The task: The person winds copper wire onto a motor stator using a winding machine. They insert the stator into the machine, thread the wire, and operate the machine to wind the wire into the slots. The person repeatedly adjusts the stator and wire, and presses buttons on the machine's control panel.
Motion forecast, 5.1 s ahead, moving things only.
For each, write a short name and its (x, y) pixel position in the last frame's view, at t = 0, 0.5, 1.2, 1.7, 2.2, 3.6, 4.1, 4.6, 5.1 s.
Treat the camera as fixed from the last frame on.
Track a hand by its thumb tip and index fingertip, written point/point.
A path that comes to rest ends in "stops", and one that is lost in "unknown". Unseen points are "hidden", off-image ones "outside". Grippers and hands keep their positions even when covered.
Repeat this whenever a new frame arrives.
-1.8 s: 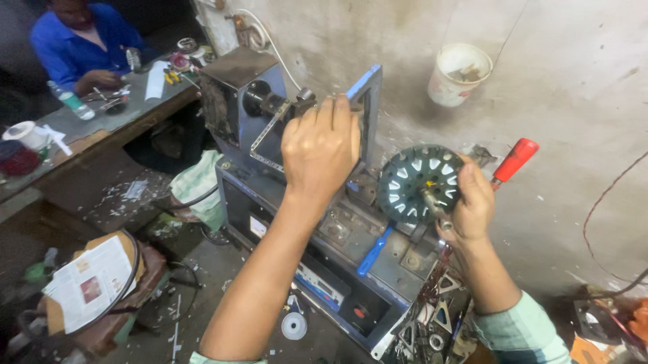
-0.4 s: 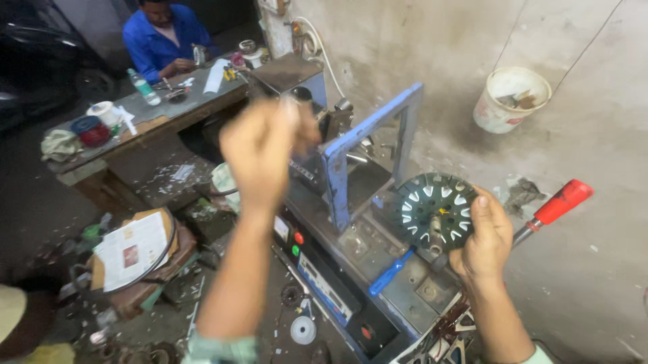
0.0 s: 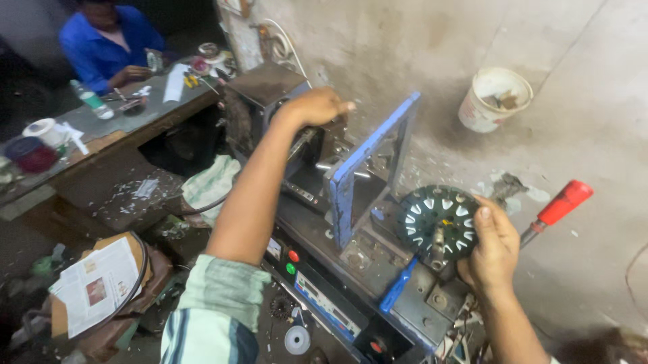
dark round slotted stator with shaft: (439, 223) (435, 223) (437, 223) (439, 224) (468, 221) (401, 197) stops
left hand: (354, 109)/(343, 118) (296, 166)/(289, 151) (298, 149)/(293, 144) (288, 136)/(281, 125) (416, 183)/(402, 158) (362, 239)/(370, 224) (365, 234)/(375, 218) stops
right hand: (484, 210)/(470, 198) (478, 211)/(464, 201) (480, 208)/(465, 197) (484, 210)/(467, 199) (532, 218)/(505, 200) (424, 180)/(414, 172) (426, 183)/(416, 175) (433, 181)/(419, 173) (432, 180)/(417, 173)

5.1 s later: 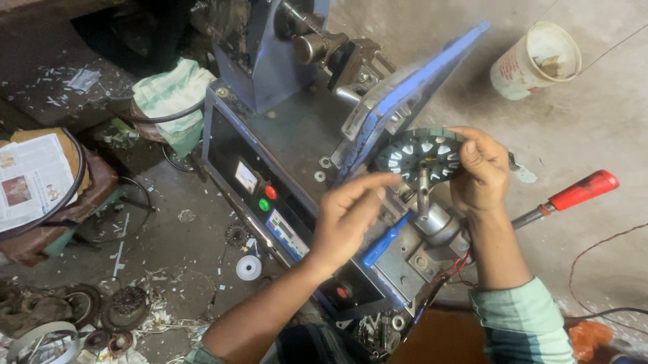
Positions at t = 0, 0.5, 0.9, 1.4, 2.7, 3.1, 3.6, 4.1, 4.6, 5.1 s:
left hand: (383, 192)/(399, 179) (394, 188)/(408, 159) (390, 217)/(408, 195) (404, 208)/(408, 200) (406, 211)/(404, 195) (421, 212)/(412, 203) (421, 200)/(416, 184) (444, 191)/(442, 189) (436, 196)/(434, 193) (430, 198)/(430, 192)
right hand: (472, 143)/(451, 132) (469, 143)/(450, 133) (471, 144)/(451, 133) (457, 150)/(443, 132) (454, 146)/(450, 129) (458, 145)/(457, 131) (463, 158)/(458, 143) (475, 144)/(465, 138) (470, 150)/(455, 143) (440, 218)/(454, 130)

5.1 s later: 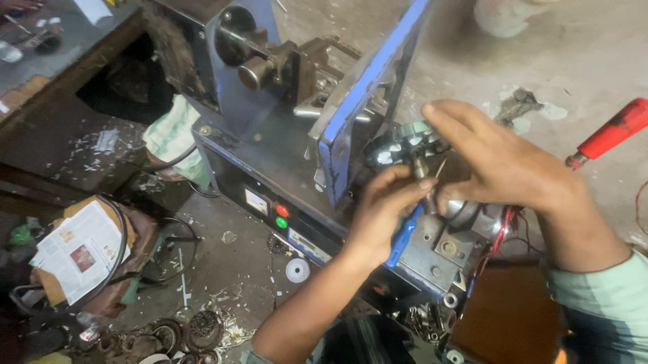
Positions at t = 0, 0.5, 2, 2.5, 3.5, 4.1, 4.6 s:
dark round slotted stator with shaft: (410, 145) (413, 146) (445, 147) (446, 145) (438, 156) (434, 164) (432, 150)
left hand: (423, 186)/(423, 178) (417, 182)/(417, 175) (394, 121)/(401, 97) (388, 118)/(405, 85) (410, 116)/(431, 95) (396, 118)/(429, 107) (400, 156)/(396, 122)
right hand: (440, 203)/(426, 108) (418, 178)/(426, 110) (437, 161)/(481, 99) (436, 163)/(484, 99) (433, 174)/(467, 111) (425, 201)/(463, 120) (420, 184)/(460, 121)

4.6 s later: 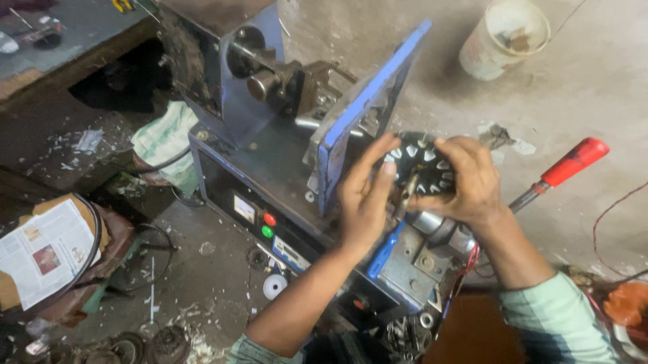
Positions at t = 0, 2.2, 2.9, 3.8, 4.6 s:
dark round slotted stator with shaft: (418, 165) (419, 158) (407, 160) (409, 162) (403, 164)
long flat metal file: hidden (397, 302) (403, 186) (372, 184) (369, 185)
left hand: (390, 168)/(388, 137) (381, 333)/(376, 331) (330, 297)/(329, 258) (321, 297)/(322, 238) (333, 262)/(333, 222)
right hand: (406, 196)/(444, 141) (400, 192)/(430, 150) (389, 193)/(427, 136) (389, 194)/(430, 136) (387, 198)/(423, 142)

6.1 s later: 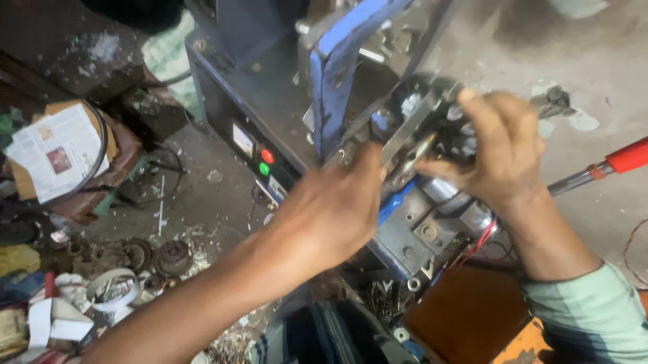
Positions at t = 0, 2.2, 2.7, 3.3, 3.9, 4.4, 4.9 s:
dark round slotted stator with shaft: (435, 121) hidden (429, 130) (422, 139) (427, 144) (430, 118) (435, 103)
left hand: (374, 179)/(368, 174) (393, 342)/(404, 332) (387, 114)/(387, 66) (403, 99)/(422, 75) (400, 96)/(428, 101) (403, 89)/(429, 78) (380, 79)/(412, 71)

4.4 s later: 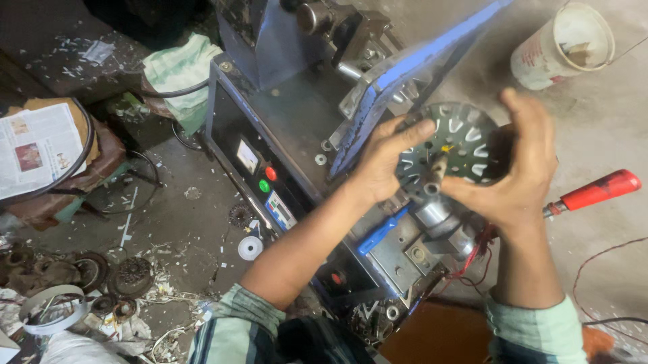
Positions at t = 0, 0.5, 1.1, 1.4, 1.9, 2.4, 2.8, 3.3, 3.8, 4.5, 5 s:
dark round slotted stator with shaft: (446, 150) (446, 138) (440, 128) (438, 124) (440, 124) (444, 122) (442, 120) (438, 120) (430, 119) (430, 119) (399, 134)
left hand: (424, 124)/(443, 118) (398, 114)/(421, 111) (380, 124)/(403, 114) (386, 125)/(406, 117) (391, 128)/(410, 124) (394, 131)/(412, 127) (390, 133)/(409, 127) (391, 129)/(408, 128) (387, 123)/(406, 114) (394, 121)/(413, 113) (375, 145)/(397, 145)
right hand: (428, 172)/(501, 102) (426, 163)/(492, 108) (417, 156)/(487, 95) (416, 154)/(485, 91) (420, 155)/(485, 91) (427, 151)/(493, 92) (423, 151)/(489, 90) (407, 151)/(464, 82) (398, 154)/(473, 80) (390, 146)/(463, 77) (396, 164)/(438, 95)

